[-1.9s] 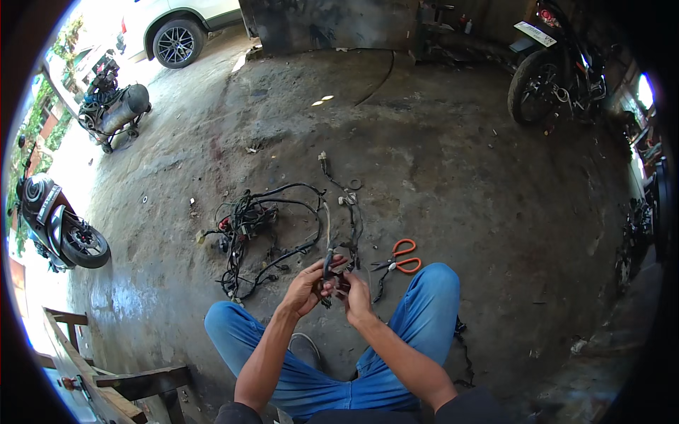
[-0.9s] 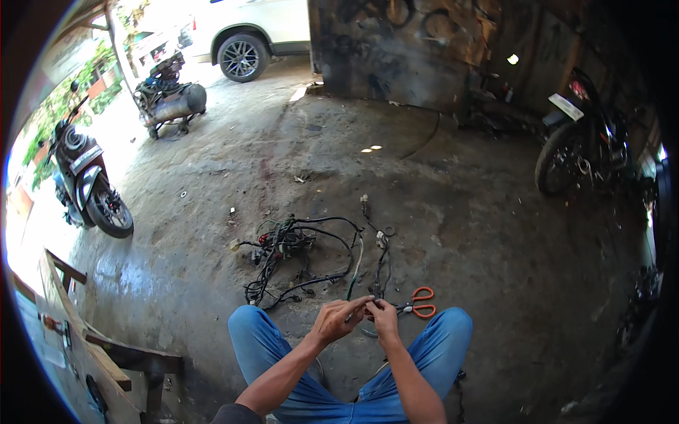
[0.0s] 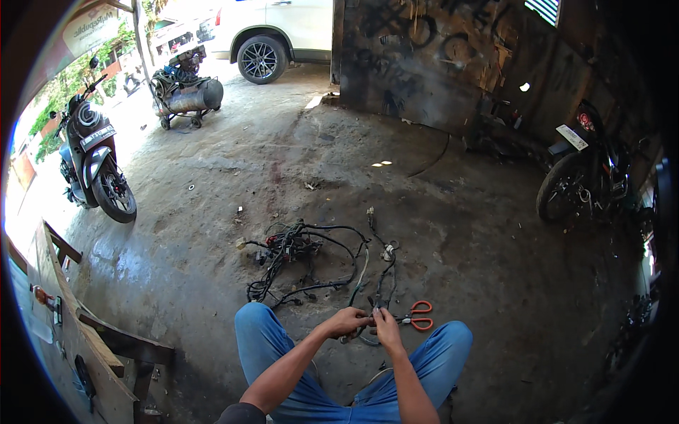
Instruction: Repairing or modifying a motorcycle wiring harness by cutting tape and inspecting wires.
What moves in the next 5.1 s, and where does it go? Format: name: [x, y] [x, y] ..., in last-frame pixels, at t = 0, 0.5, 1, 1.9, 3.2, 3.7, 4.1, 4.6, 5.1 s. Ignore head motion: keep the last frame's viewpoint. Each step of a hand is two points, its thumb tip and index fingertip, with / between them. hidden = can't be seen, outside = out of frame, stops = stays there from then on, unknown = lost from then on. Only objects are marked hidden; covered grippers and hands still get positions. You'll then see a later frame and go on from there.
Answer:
black motorcycle wiring harness: [363, 305] [366, 305] [365, 307] [365, 303] [359, 308] [364, 296] [363, 288] [355, 284] [346, 287]
left hand: [372, 320]/[368, 325] [366, 305]/[378, 319] [362, 305]/[365, 313] [366, 315]/[363, 310] [363, 314]/[363, 328] [361, 305]/[365, 313] [356, 297]/[364, 304] [348, 290]/[361, 293] [335, 286]/[352, 283]
right hand: [375, 311]/[371, 312] [365, 321]/[381, 313] [371, 322]/[374, 312] [380, 313]/[374, 310] [356, 332]/[353, 334] [363, 332]/[361, 329] [388, 360]/[379, 356] [445, 415]/[440, 414] [378, 332]/[381, 315]

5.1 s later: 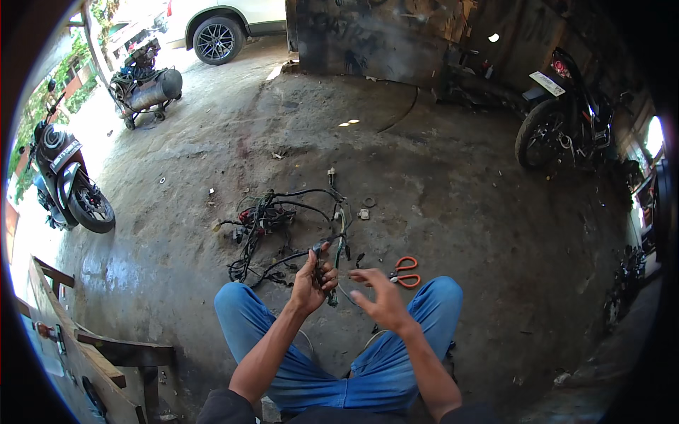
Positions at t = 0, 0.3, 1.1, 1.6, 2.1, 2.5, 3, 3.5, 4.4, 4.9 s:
black motorcycle wiring harness: [321, 251] [320, 249] [330, 261] [332, 263] [337, 271] [341, 270] [345, 264] [313, 247] [328, 256] [337, 255]
orange-handled scissors: [401, 275] [401, 275] [401, 275] [401, 275] [401, 275] [401, 275] hidden hidden [404, 279] [478, 223]
left hand: [309, 252]/[327, 246] [305, 249]/[320, 245] [326, 267]/[328, 271] [326, 268]/[331, 268] [329, 271]/[331, 280] [329, 270]/[334, 285] [337, 267]/[349, 279] [295, 250]/[312, 250] [324, 271]/[335, 260] [328, 275]/[340, 264]
right hand: [360, 294]/[360, 277] [337, 312]/[337, 301] [424, 400]/[428, 402] [429, 384]/[436, 385] [364, 277]/[362, 271] [343, 289]/[345, 278] [345, 280]/[347, 276] [446, 246]/[446, 237] [409, 291]/[416, 276] [473, 218]/[465, 226]

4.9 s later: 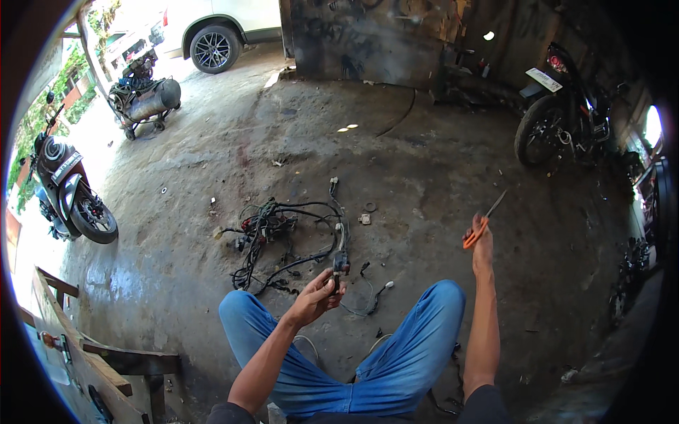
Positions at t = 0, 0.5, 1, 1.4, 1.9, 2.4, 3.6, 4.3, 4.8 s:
black motorcycle wiring harness: [339, 262] [342, 264] [343, 266] [343, 265] [345, 266] [348, 268] [346, 270] [354, 270] [353, 268]
orange-handled scissors: [481, 225] [371, 305] [369, 320] [370, 313] [365, 320] [365, 321] [351, 318] [353, 327] [357, 320]
left hand: [331, 281]/[343, 270] [335, 280]/[346, 274] [342, 283]/[352, 278] [343, 283]/[352, 277] [345, 286]/[352, 277] [352, 288]/[351, 277] [345, 281]/[349, 275] [343, 284]/[356, 277] [347, 281]/[357, 278]
right hand: [475, 219]/[467, 228] [370, 304]/[358, 307] [359, 318]/[354, 336] [359, 324]/[376, 312] [356, 331]/[374, 320] [362, 329]/[375, 320] [356, 332]/[362, 322] [354, 322]/[346, 334] [373, 307]/[352, 329]

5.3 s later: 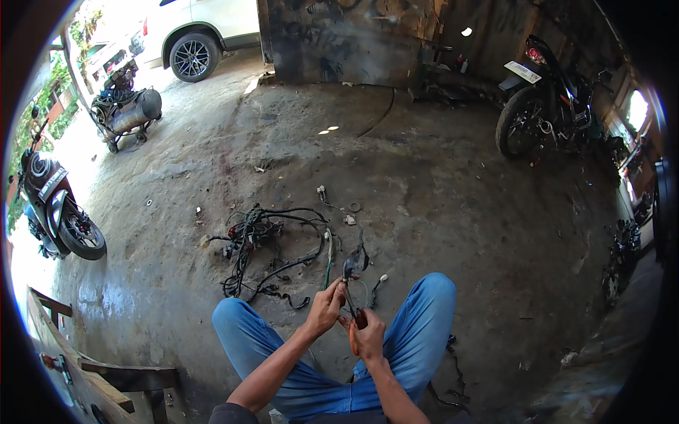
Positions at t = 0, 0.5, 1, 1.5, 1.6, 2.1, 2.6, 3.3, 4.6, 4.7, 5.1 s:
black motorcycle wiring harness: [346, 270] [339, 274] [339, 278] [332, 273] [331, 274] [331, 272] [331, 273] [335, 271] [330, 269] [331, 269] [336, 271]
orange-handled scissors: [354, 319] [356, 330] [352, 334] [347, 329] [346, 329] [342, 327] [343, 327] [350, 325] [349, 328] stops
left hand: [342, 285]/[349, 279] [330, 279]/[346, 286] [329, 282]/[342, 287] [322, 278]/[336, 284] [322, 278]/[335, 283] [320, 278]/[332, 283] [320, 278]/[331, 282] [327, 275]/[334, 282] [329, 284]/[342, 281] [331, 283]/[343, 280] [338, 287]/[349, 283]
right hand: [341, 315]/[358, 321] [360, 322]/[349, 341] [343, 336]/[347, 338] [363, 313]/[342, 346] [362, 313]/[341, 346] [358, 313]/[336, 343] [354, 313]/[337, 342] [341, 321]/[345, 331] [343, 329]/[344, 333] [353, 326]/[343, 338] [371, 319]/[344, 346]

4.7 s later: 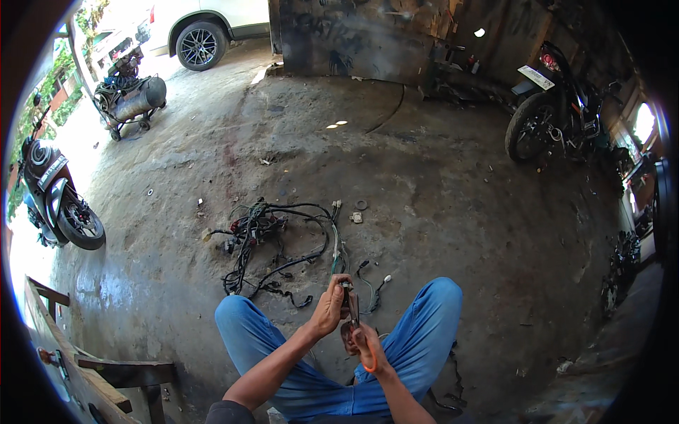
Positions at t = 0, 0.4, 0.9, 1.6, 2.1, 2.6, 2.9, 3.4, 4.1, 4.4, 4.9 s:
orange-handled scissors: [355, 333] [356, 335] [365, 335] [368, 337] [387, 329] [365, 304] [362, 303] [357, 300] [357, 307] [362, 308] [393, 307]
left hand: [338, 285]/[349, 282] [346, 290]/[356, 285] [353, 296]/[355, 284] [351, 300]/[356, 291] [341, 294]/[348, 282] [343, 299]/[342, 285] [338, 298]/[339, 284] [334, 287]/[334, 277] [333, 295]/[333, 289] [335, 291]/[334, 286] [318, 267]/[320, 278]
right hand: [359, 329]/[348, 340] [377, 323]/[349, 350] [349, 336]/[367, 342] [358, 340]/[368, 347] [369, 337]/[383, 324] [364, 312]/[375, 295] [357, 310]/[371, 296] [352, 304]/[368, 292] [359, 308]/[370, 296] [350, 309]/[372, 316] [392, 280]/[382, 298]

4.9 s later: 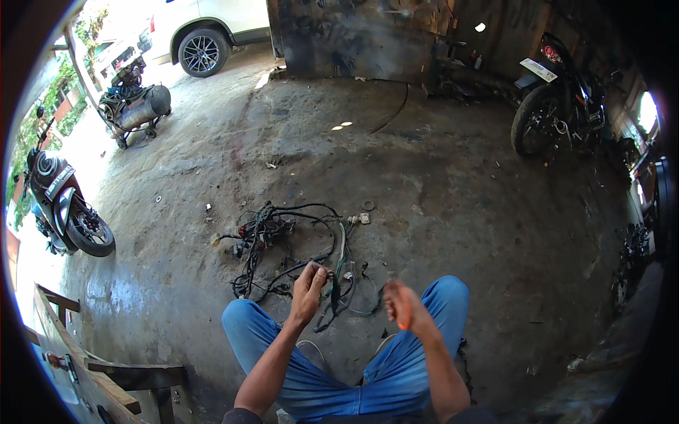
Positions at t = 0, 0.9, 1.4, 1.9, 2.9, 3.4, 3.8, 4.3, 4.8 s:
black motorcycle wiring harness: [331, 276] [341, 287] [338, 282] [333, 279] [343, 247] [342, 267] [320, 272] [302, 279] [305, 255]
orange-handled scissors: [400, 307] [461, 344] stops
left hand: [323, 269]/[325, 280] [329, 285]/[340, 292] [325, 277]/[346, 290] [328, 273]/[346, 271] [319, 239]/[341, 230] [309, 223]/[330, 237] [292, 216]/[310, 224] [252, 221]/[274, 216] [278, 224]/[303, 212]
right hand: [397, 281]/[387, 298] [478, 310]/[485, 307] [340, 289]/[341, 278] [368, 288]/[372, 280] [358, 263]/[368, 254] [373, 279]/[360, 294] [357, 292]/[345, 304] [350, 305]/[348, 300] [338, 306]/[344, 290]

